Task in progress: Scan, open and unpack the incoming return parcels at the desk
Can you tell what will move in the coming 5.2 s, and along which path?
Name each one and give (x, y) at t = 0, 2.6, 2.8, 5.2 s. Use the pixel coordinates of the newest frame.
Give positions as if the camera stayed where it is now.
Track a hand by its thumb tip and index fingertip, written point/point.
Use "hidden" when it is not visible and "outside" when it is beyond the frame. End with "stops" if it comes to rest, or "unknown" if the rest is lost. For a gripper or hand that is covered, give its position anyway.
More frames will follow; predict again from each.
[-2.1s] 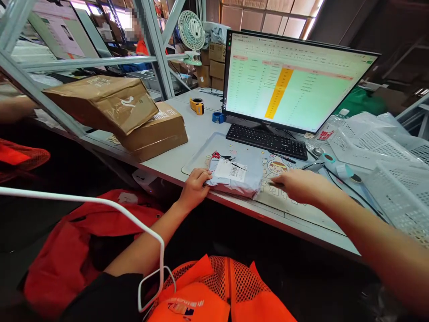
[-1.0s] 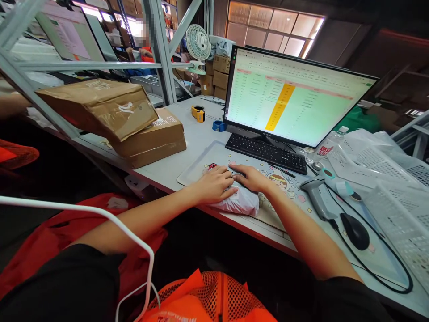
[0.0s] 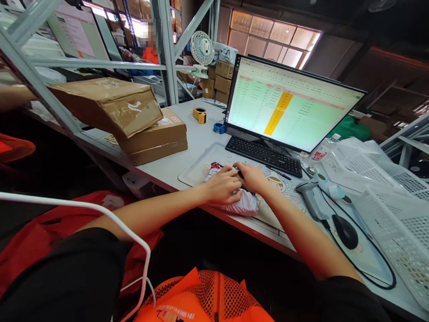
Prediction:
grey plastic mailer bag: (238, 199) (228, 265) (230, 262) outside
left hand: (242, 192)/(236, 192) (202, 281)/(204, 249) (204, 279)/(203, 244) unknown
right hand: (236, 174)/(233, 168) (217, 270)/(219, 267) (225, 270)/(225, 267) outside

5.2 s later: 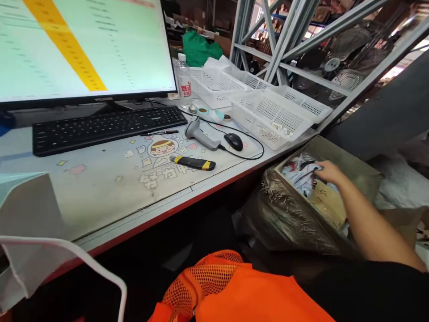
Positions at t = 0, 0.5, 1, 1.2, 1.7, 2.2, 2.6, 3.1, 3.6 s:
pale blue and pink beauty product box: hidden (41, 200) outside (102, 206) (114, 210) (110, 214) outside (27, 184) (25, 184)
grey handheld barcode scanner: (202, 134) (202, 134) (202, 134) (202, 134) (185, 125) (165, 146) (196, 134) (203, 135) (203, 135)

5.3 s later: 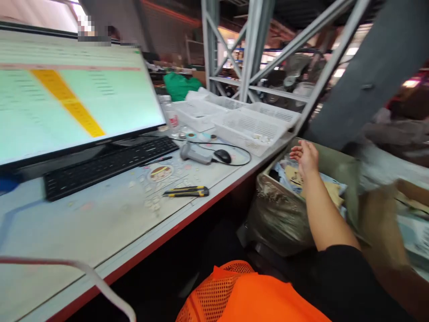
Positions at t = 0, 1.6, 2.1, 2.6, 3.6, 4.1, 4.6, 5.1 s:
yellow and black utility knife: (188, 191) (188, 191) (188, 191) (188, 191) (188, 191) (165, 187) (122, 177) (125, 180)
grey handheld barcode scanner: (195, 154) (89, 187) (176, 159) (176, 160) (177, 163) stops
small taped cardboard box: hidden (124, 226) (139, 226) (129, 228) (104, 221) stops
right hand: (301, 140)/(300, 144) (141, 164)/(149, 150) (185, 164)/(187, 159) (165, 156)/(168, 147) (139, 168)/(144, 158) (174, 187)/(166, 185) (129, 180)/(118, 170) (135, 180)/(126, 167)

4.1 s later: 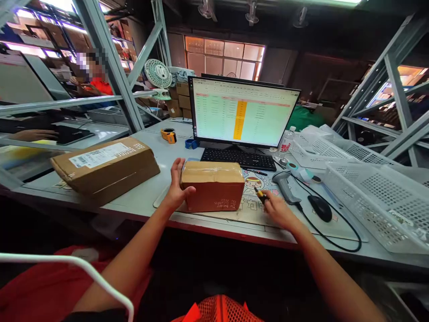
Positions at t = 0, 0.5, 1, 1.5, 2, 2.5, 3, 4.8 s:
yellow and black utility knife: (263, 198) (250, 174) (248, 177) (247, 186) (249, 177) (258, 186) (264, 186) hidden
small taped cardboard box: (212, 186) (212, 186) (213, 186) (213, 188) (199, 178) (208, 179) (210, 182) (213, 185)
left hand: (196, 187)/(181, 157) (197, 195)/(193, 177) (198, 195)/(195, 176) (202, 194)/(195, 173) (202, 198)/(168, 182) (195, 188)/(178, 165) (200, 193)/(197, 181) (197, 196)/(198, 175)
right hand: (264, 200)/(256, 193) (244, 175)/(240, 165) (246, 178)/(245, 165) (247, 187)/(245, 173) (249, 177)/(249, 163) (244, 174)/(243, 165) (242, 177)/(238, 167) unknown

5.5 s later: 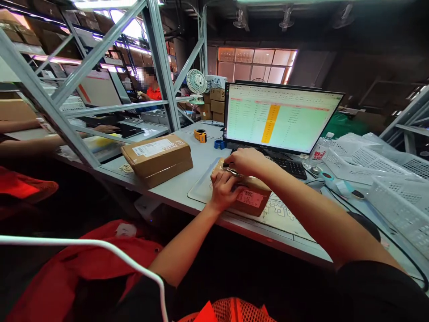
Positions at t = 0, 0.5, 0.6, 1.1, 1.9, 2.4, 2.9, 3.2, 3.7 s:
yellow and black utility knife: (231, 169) (278, 174) (291, 175) (254, 176) (300, 214) stops
left hand: (247, 184)/(240, 180) (248, 183)/(242, 180) (249, 182)/(242, 180) (248, 183)/(242, 182) (247, 181)/(243, 173) (248, 188)/(241, 177) (249, 192)/(241, 179) (245, 191)/(238, 181) (234, 202)/(235, 199)

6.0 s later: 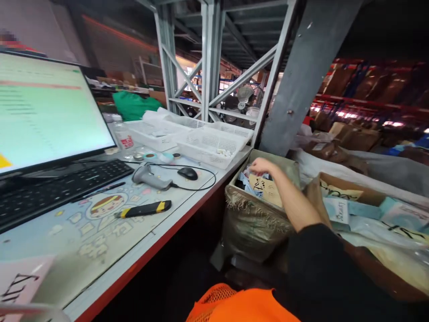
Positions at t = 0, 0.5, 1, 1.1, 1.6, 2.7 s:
grey handheld barcode scanner: (150, 177) (150, 177) (150, 177) (150, 177) (139, 179) (145, 183)
pale blue and pink beauty product box: hidden outside outside (18, 301) (81, 298) outside

